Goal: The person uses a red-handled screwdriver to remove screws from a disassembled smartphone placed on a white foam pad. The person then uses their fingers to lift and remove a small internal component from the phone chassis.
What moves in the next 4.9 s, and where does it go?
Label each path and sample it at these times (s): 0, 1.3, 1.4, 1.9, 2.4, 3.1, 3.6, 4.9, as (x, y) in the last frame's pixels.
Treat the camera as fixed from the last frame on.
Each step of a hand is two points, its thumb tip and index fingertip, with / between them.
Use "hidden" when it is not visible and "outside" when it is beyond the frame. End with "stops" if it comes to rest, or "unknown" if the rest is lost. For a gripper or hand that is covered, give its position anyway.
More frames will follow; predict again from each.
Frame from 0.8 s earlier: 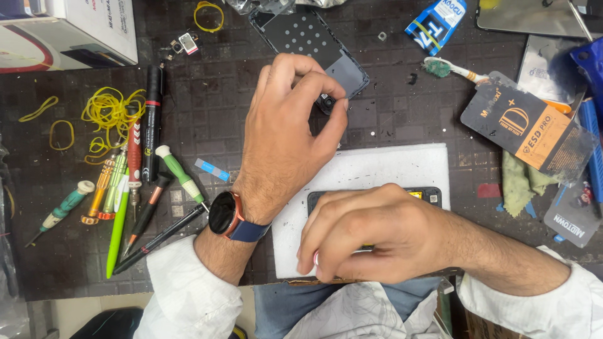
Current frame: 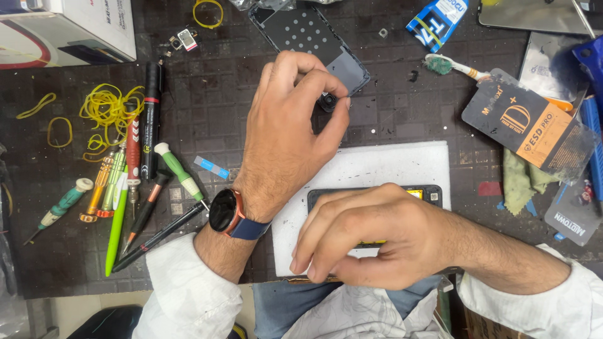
red-handled screwdriver: hidden (336, 227) (331, 233) (331, 246) (328, 259) (330, 265) (327, 265) (421, 55)
left hand: (345, 103)/(338, 95) (344, 102)/(337, 93) (345, 102)/(337, 94) (345, 102)/(338, 93) (346, 102)/(339, 94) (345, 102)/(339, 93) (346, 100)/(339, 92) (338, 116)/(342, 89)
right hand: (326, 274)/(323, 273) (339, 240)/(330, 220) (334, 242)/(322, 228) (334, 250)/(327, 240) (330, 262)/(323, 251) (332, 266)/(328, 257) (333, 265)/(320, 257) (467, 20)/(470, 27)

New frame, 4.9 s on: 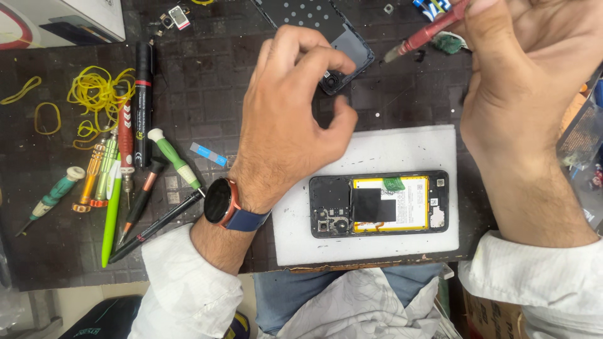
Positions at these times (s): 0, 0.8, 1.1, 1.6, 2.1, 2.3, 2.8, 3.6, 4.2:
red-handled screwdriver: (429, 33) (429, 58) (389, 217) (374, 225) (384, 222) (412, 139) (462, 163) (513, 188) (497, 207)
left hand: (339, 102)/(343, 72) (349, 91)/(348, 83) (342, 86)/(344, 67) (344, 86)/(339, 64) (344, 85)/(338, 65) (354, 76)/(347, 75) (368, 87)/(359, 90) (372, 105)/(364, 101) (374, 106)/(366, 102)
right hand: outside/(483, 0) (455, 23)/(473, 17) (390, 231)/(383, 215) (379, 246)/(367, 226) (381, 242)/(376, 220) (442, 122)/(449, 102) outside (473, 192)/(576, 174) (462, 200)/(569, 205)

